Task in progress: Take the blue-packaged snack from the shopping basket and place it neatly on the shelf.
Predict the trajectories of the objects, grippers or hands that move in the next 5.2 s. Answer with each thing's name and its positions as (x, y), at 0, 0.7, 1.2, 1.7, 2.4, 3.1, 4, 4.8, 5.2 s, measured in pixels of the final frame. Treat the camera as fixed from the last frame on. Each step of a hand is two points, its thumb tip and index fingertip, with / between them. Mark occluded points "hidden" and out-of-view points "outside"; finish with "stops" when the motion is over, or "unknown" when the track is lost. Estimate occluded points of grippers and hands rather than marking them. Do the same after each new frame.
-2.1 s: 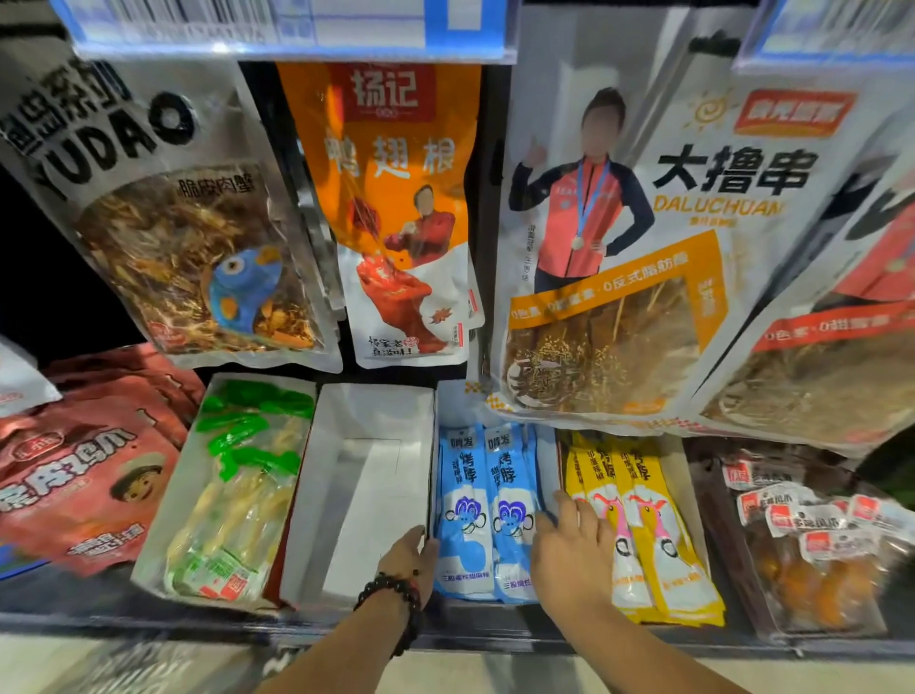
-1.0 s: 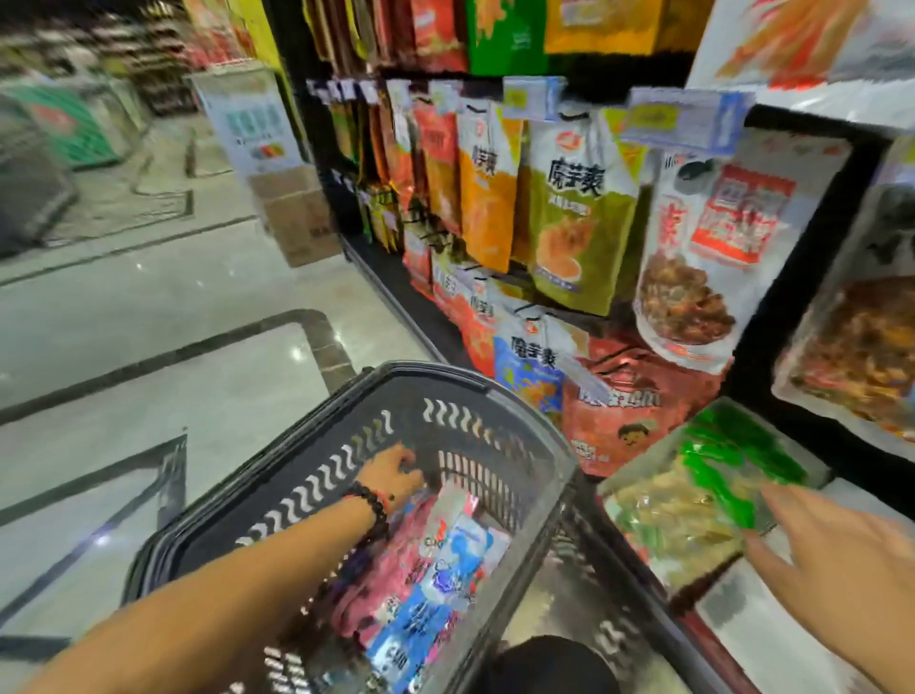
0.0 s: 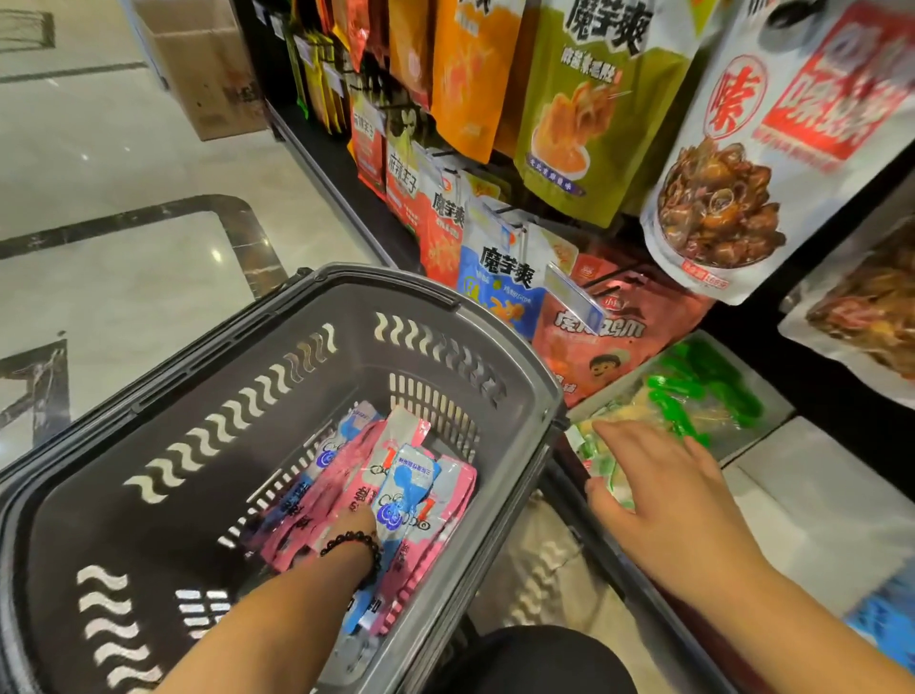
blue snack packet: (396, 518) (389, 422) (518, 427) (521, 450) (554, 445) outside outside outside outside
blue snack packet: (317, 469) (317, 469) (317, 469) (317, 469) (363, 426) outside outside outside outside
right hand: (598, 480)/(590, 426) (440, 451)/(456, 388) (513, 456)/(511, 449) (519, 477)/(513, 469) (543, 468)/(541, 462) (882, 597)/(886, 570) (837, 648)/(861, 642) outside outside

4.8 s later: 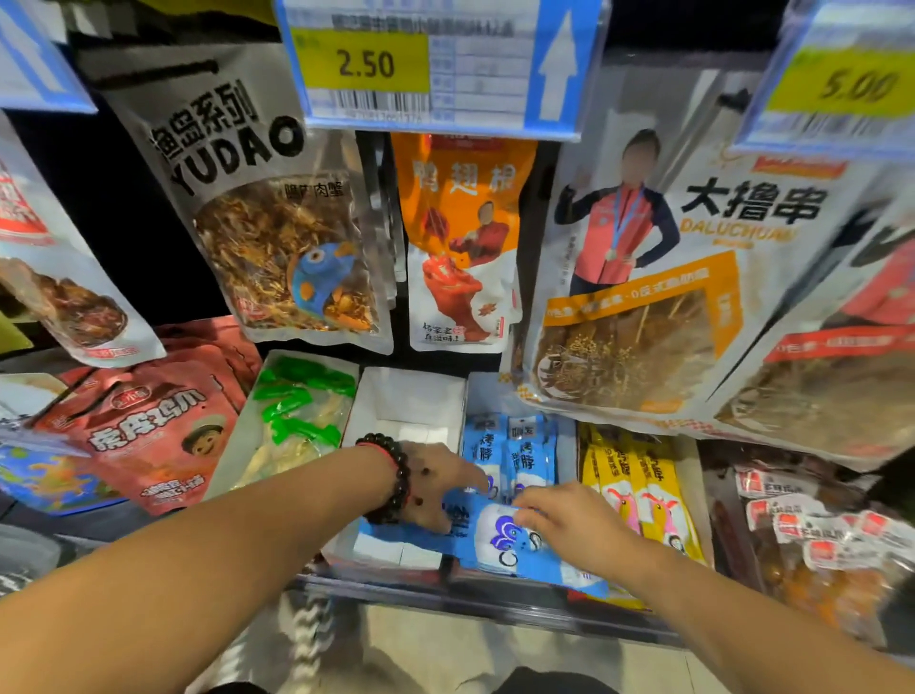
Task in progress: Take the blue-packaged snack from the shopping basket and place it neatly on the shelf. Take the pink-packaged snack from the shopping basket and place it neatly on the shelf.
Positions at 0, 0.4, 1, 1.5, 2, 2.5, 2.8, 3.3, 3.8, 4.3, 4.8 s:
blue snack packet: (486, 537) (485, 492) (474, 479) stops
right hand: (517, 510)/(514, 509) (579, 486)/(574, 507) (551, 517)/(557, 490) (546, 514)/(557, 481) (312, 477)/(317, 418) outside outside outside outside outside outside

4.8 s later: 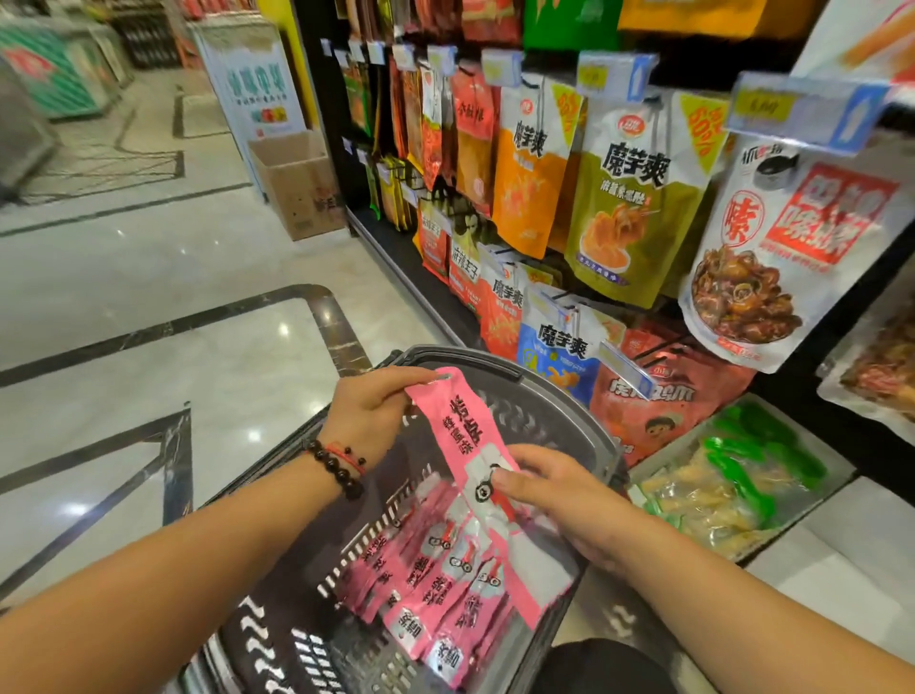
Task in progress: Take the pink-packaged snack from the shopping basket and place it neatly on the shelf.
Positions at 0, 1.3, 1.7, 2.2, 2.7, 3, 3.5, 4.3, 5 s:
pink snack packet: (489, 489) (632, 522) (764, 550) (875, 617) (778, 577) (793, 586) (885, 569) (821, 581) (816, 580)
pink snack packet: (433, 572) (458, 555) (530, 494) (776, 567) (774, 583) (782, 592) (791, 600) (879, 638) (879, 642)
left hand: (408, 391)/(433, 372) (440, 572)/(438, 537) (554, 524)/(555, 525) (794, 599)/(792, 589) (814, 628)/(780, 588) (790, 635)/(794, 614) (783, 601)/(774, 584) (796, 557)/(793, 543) (772, 577)/(787, 532)
right hand: (491, 481)/(482, 470) (625, 514)/(623, 509) (764, 545)/(760, 538) (882, 638)/(874, 620) (776, 601)/(772, 588) (781, 585)/(790, 597) (888, 624)/(860, 596) (894, 662)/(890, 663) outside/(851, 692)

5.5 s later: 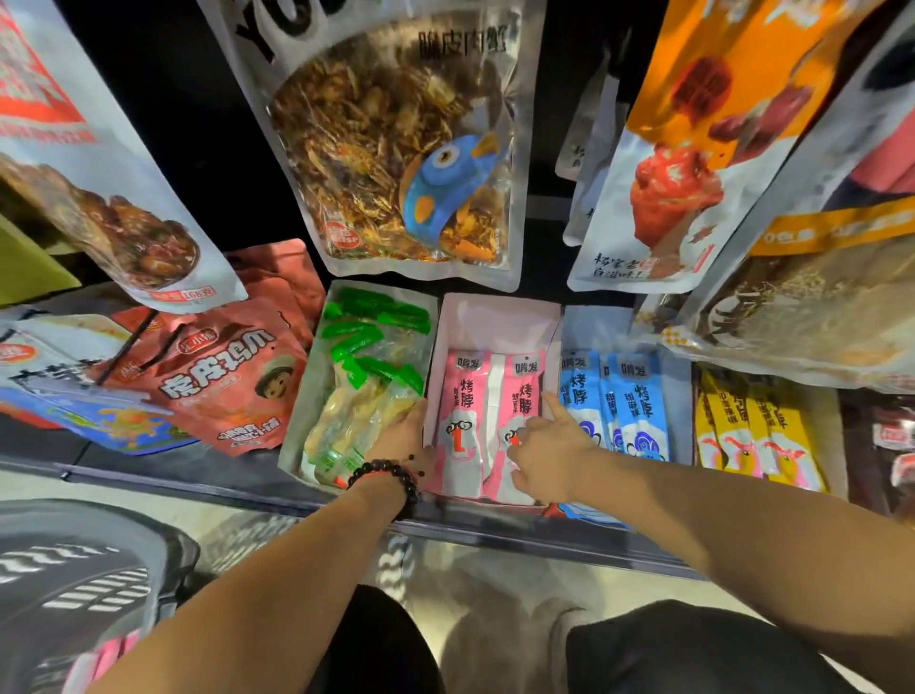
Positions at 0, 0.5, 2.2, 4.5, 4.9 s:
pink snack packet: hidden hidden (255, 689) (326, 495) (440, 474)
left hand: (430, 444)/(425, 394) (409, 412)/(384, 343) outside outside outside
right hand: (520, 469)/(525, 453) (465, 395)/(474, 343) (212, 628)/(194, 539) (305, 545)/(299, 530) (421, 490)/(422, 476)

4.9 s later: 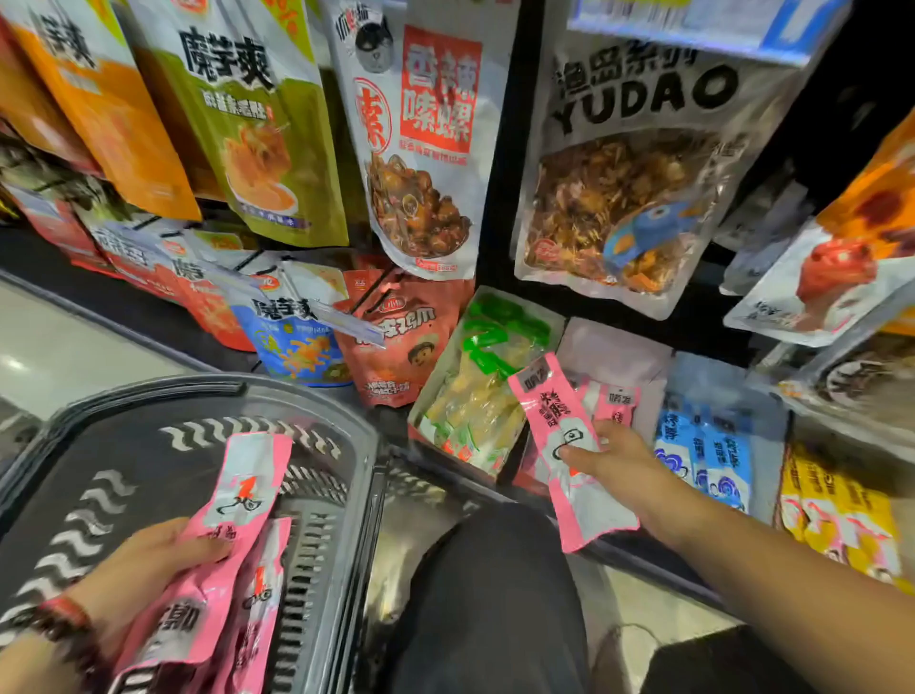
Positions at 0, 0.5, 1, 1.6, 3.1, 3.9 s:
pink snack packet: (568, 448) (617, 425) (587, 416) (565, 420) stops
pink snack packet: (219, 541) (385, 445) (540, 429) (534, 430) (603, 430) (601, 429)
left hand: (230, 573)/(222, 566) (434, 459)/(411, 429) (558, 432)/(552, 422) (538, 432)/(536, 425) (561, 446)/(546, 432) (557, 442)/(540, 414)
right hand: (562, 451)/(561, 442) (614, 410)/(624, 409) (592, 423)/(598, 417) (577, 447)/(567, 444) (611, 434)/(622, 419) (601, 449)/(608, 423)

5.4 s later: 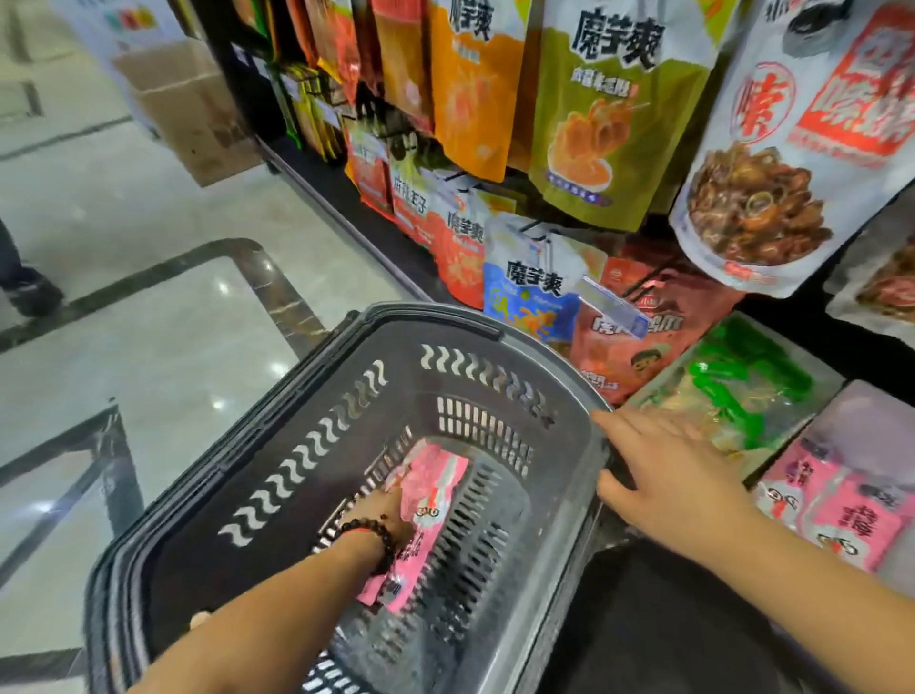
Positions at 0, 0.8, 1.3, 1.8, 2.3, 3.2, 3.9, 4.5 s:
pink snack packet: hidden (394, 481) (449, 460) (554, 393) (653, 420) (723, 436) (856, 480) (834, 508)
pink snack packet: hidden hidden (444, 539) (444, 539) (459, 502) (445, 468) (772, 465) (791, 447)
left hand: (417, 521)/(401, 484) (388, 542)/(382, 519) (360, 442)/(365, 441) (410, 338)/(414, 329) (453, 542)/(436, 523) (443, 483)/(451, 477) (768, 466)/(778, 461) (767, 452)/(786, 447)
right hand: (602, 480)/(595, 422) (592, 475)/(585, 440) (502, 465)/(494, 405) (553, 423)/(554, 428) (650, 451)/(642, 448) (714, 454)/(705, 446) (844, 484)/(839, 481) (837, 509)/(859, 513)

